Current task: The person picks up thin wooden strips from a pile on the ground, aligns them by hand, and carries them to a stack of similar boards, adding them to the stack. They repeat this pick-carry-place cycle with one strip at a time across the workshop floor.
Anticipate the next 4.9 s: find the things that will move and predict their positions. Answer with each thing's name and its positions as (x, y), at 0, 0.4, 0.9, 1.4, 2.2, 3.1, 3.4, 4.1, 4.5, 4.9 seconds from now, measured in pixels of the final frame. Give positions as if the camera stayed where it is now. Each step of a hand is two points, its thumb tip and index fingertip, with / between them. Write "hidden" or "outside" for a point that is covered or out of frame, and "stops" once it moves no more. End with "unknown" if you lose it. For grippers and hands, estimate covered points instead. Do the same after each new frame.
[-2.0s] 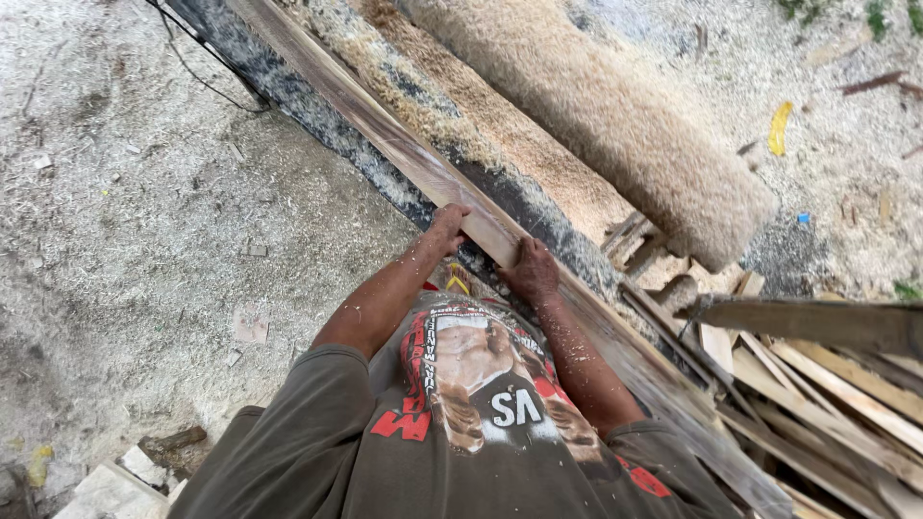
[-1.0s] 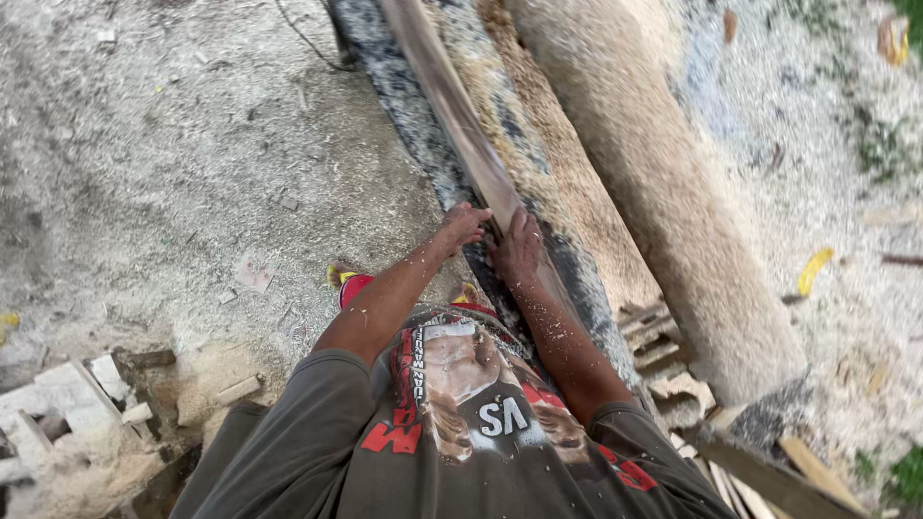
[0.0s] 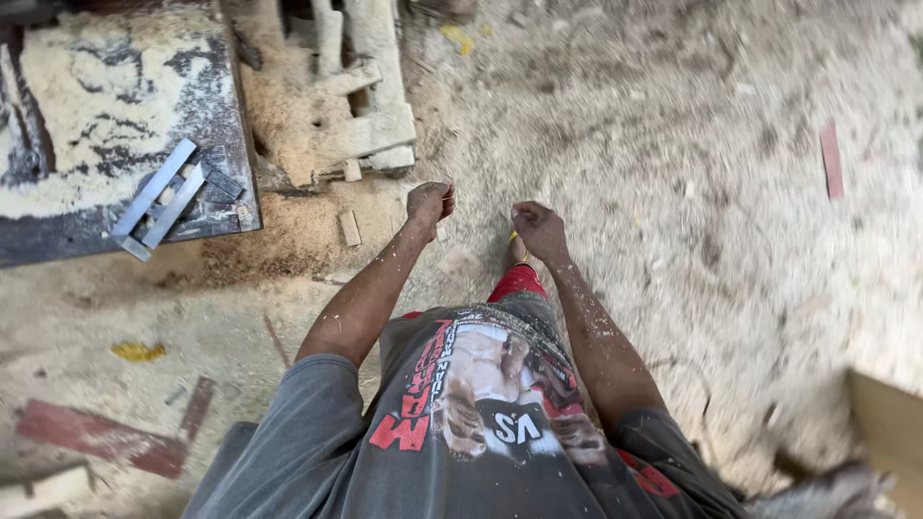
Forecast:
left hand: (451, 176)/(455, 183) (467, 78)/(467, 79) outside outside outside outside/(539, 29) outside/(602, 10) outside outside outside
right hand: (512, 209)/(512, 204) (525, 62)/(523, 64) outside outside outside outside/(595, 0) outside outside outside outside

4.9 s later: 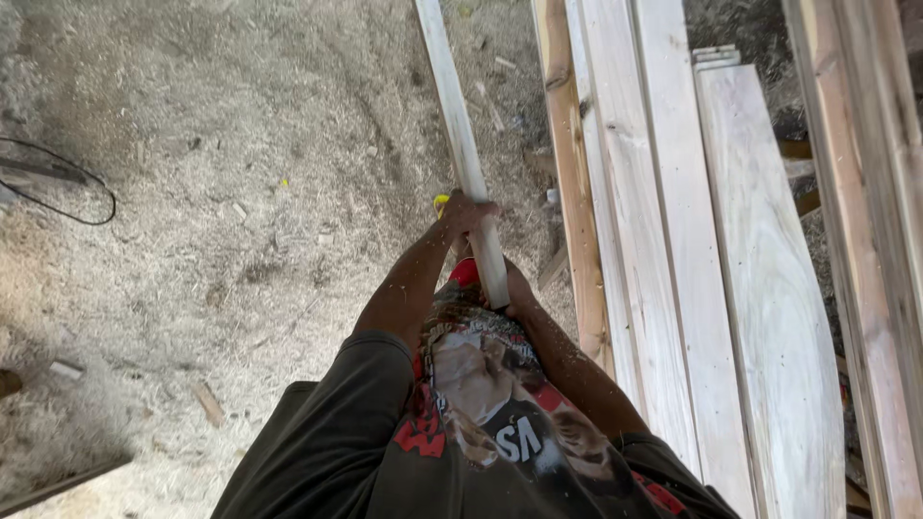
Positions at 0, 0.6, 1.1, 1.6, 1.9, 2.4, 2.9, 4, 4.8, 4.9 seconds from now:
long wooden board with pale edge: (459, 137) (455, 89) (463, 75) (469, 70) (472, 73) (465, 61) (471, 60) (452, 54) (443, 47) (442, 43)
left hand: (508, 201)/(470, 202) (504, 167)/(473, 168) (512, 152)/(471, 153) (516, 142)/(473, 145) (518, 142)/(472, 143) (509, 84)/(454, 104) (514, 87)/(486, 110) (492, 84)/(464, 108) (481, 79)/(454, 102) (479, 79)/(451, 99)
right hand: (495, 250)/(475, 264) (496, 206)/(473, 223) (493, 201)/(478, 202) (488, 195)/(486, 176) (480, 200)/(477, 177) (514, 183)/(490, 205) (523, 193)/(514, 199) (501, 186)/(491, 194) (492, 181)/(485, 186) (489, 180)/(484, 182)

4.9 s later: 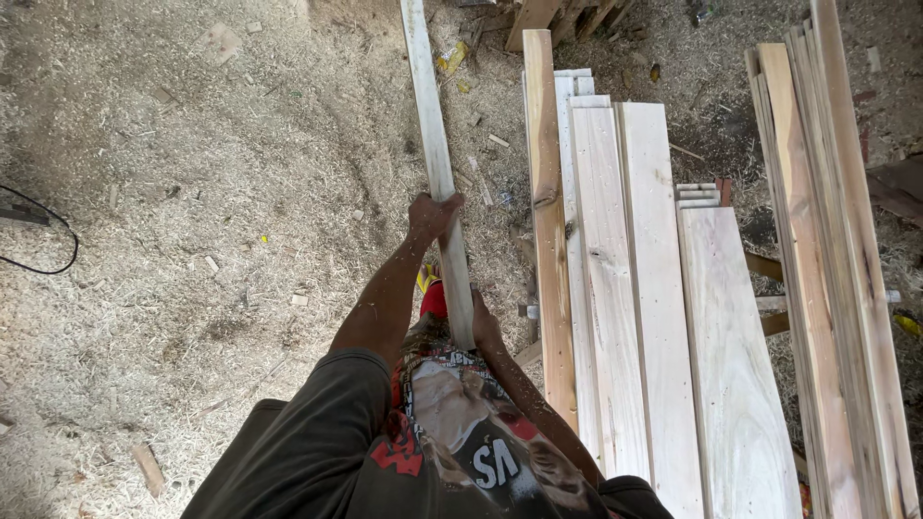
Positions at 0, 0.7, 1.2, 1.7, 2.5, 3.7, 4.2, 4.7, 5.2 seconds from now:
long wooden board with pale edge: (436, 151) (432, 149) (430, 151) (426, 138) (426, 126) (419, 93) (424, 104) (420, 91) (417, 77)
left hand: (469, 192)/(440, 202) (465, 190)/(429, 204) (455, 241)/(451, 261) (451, 239)/(441, 259) (452, 221)/(449, 251) (448, 193)/(449, 229) (452, 198)/(448, 222) (446, 198)/(446, 220) (442, 182)/(440, 205)
right hand: (471, 288)/(466, 282) (468, 274)/(456, 284) (460, 265)/(443, 274) (456, 263)/(440, 273) (444, 256)/(444, 260) (426, 232)/(438, 237) (425, 234)/(439, 238) (419, 227)/(438, 235) (417, 211)/(430, 225)

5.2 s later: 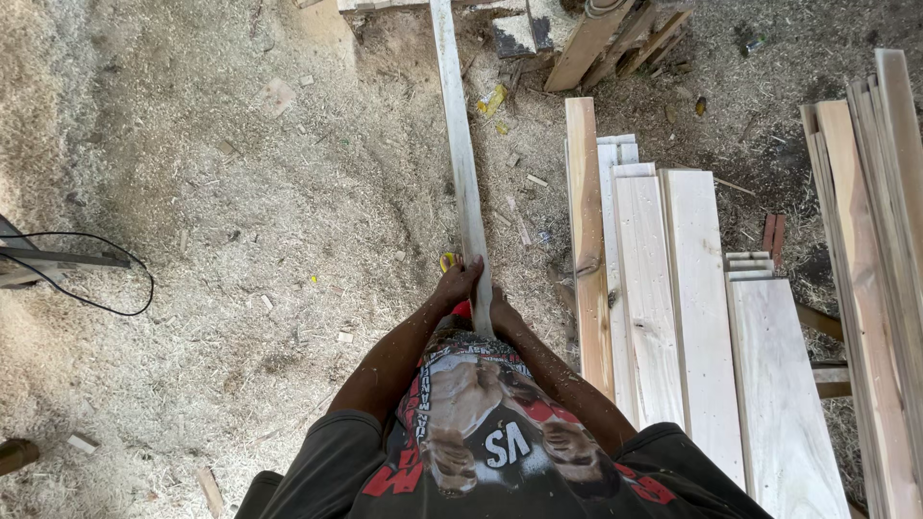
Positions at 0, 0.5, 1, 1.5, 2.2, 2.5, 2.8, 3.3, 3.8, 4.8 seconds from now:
long wooden board with pale edge: (461, 151) (460, 138) (455, 125) (454, 107) (449, 86) (449, 78) (448, 72) (445, 62) (444, 45) (439, 18)
left hand: (485, 251)/(482, 267) (483, 236)/(477, 260) (477, 222)/(471, 248) (475, 208)/(469, 233) (473, 189)/(467, 220) (472, 182)/(468, 214) (471, 176)/(467, 209) (469, 164)/(468, 203) (469, 151)/(465, 190) (464, 126)/(457, 162)
right hand: (461, 280)/(472, 287) (462, 265)/(479, 274) (457, 248)/(465, 260) (456, 234)/(460, 250) (454, 216)/(456, 233) (453, 205)/(452, 225) (453, 200)/(452, 218) (449, 189)/(452, 209) (448, 176)/(443, 196) (451, 148)/(441, 169)

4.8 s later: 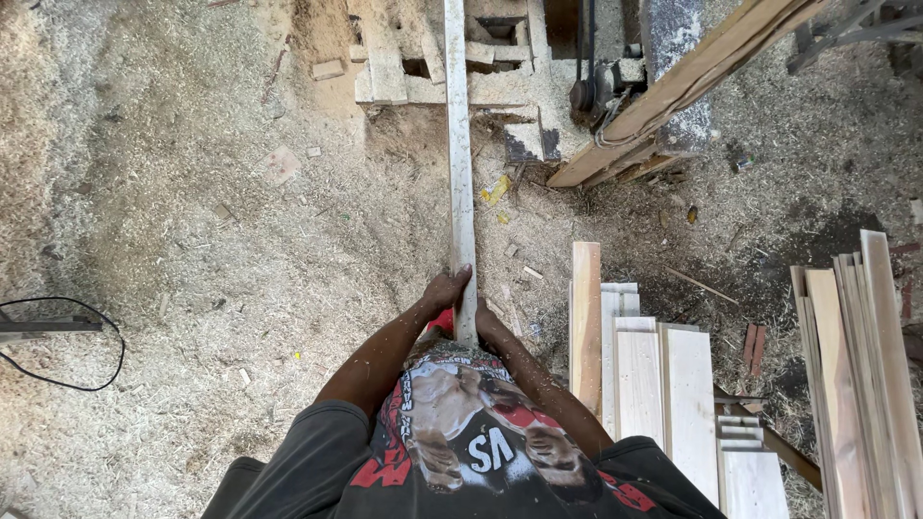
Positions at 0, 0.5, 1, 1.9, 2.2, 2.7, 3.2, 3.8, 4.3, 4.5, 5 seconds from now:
long wooden board with pale edge: (460, 156) (458, 145) (461, 146) (462, 123) (461, 116) (461, 102) (460, 89) (461, 68) (460, 52) (461, 47) (463, 41)
left hand: (474, 260)/(462, 285) (472, 250)/(462, 273) (479, 245)/(467, 277) (475, 241)/(473, 262) (473, 230)/(468, 254) (474, 213)/(467, 243) (472, 196)/(464, 224) (475, 188)/(461, 215) (478, 179)/(464, 209) (479, 178)/(465, 206) (479, 165)/(467, 195)
right hand: (460, 280)/(447, 295) (457, 273)/(446, 290) (453, 267)/(449, 273) (460, 260)/(444, 271) (458, 247)/(444, 263) (460, 232)/(445, 243) (462, 218)/(445, 231) (460, 207)/(449, 218) (462, 195)/(453, 213) (463, 189)/(451, 208) (464, 179)/(450, 192)

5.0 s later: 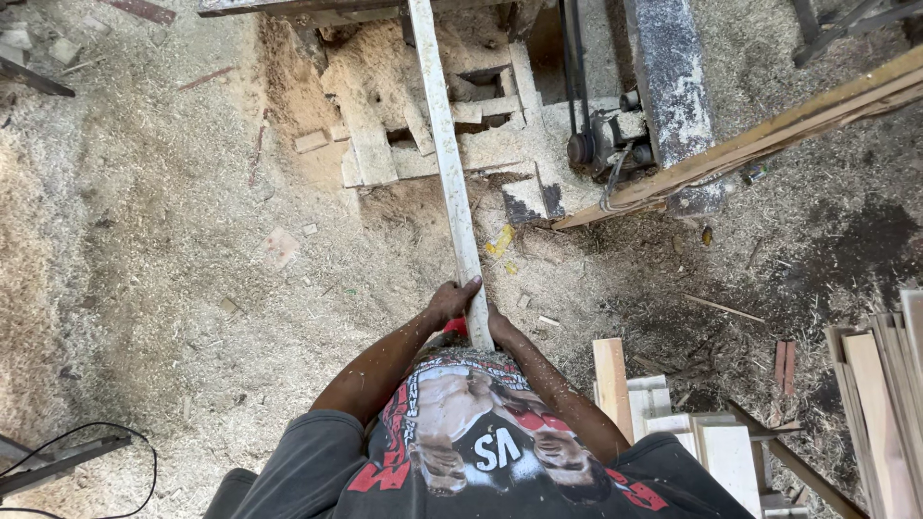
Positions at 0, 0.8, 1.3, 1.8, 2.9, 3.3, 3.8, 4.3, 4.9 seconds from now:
long wooden board with pale edge: (450, 161) (446, 142) (442, 129) (439, 117) (433, 68) outside stops
left hand: (483, 274)/(474, 295) (480, 253)/(466, 278) (476, 239)/(467, 266) (470, 224)/(463, 252) (396, 188)/(394, 215) (225, 99)/(244, 123) outside outside outside
right hand: (469, 288)/(456, 298) (457, 269)/(449, 284) (453, 257)/(444, 269) (454, 242)/(445, 258) (439, 194)/(480, 198) (217, 128)/(248, 132) outside outside outside

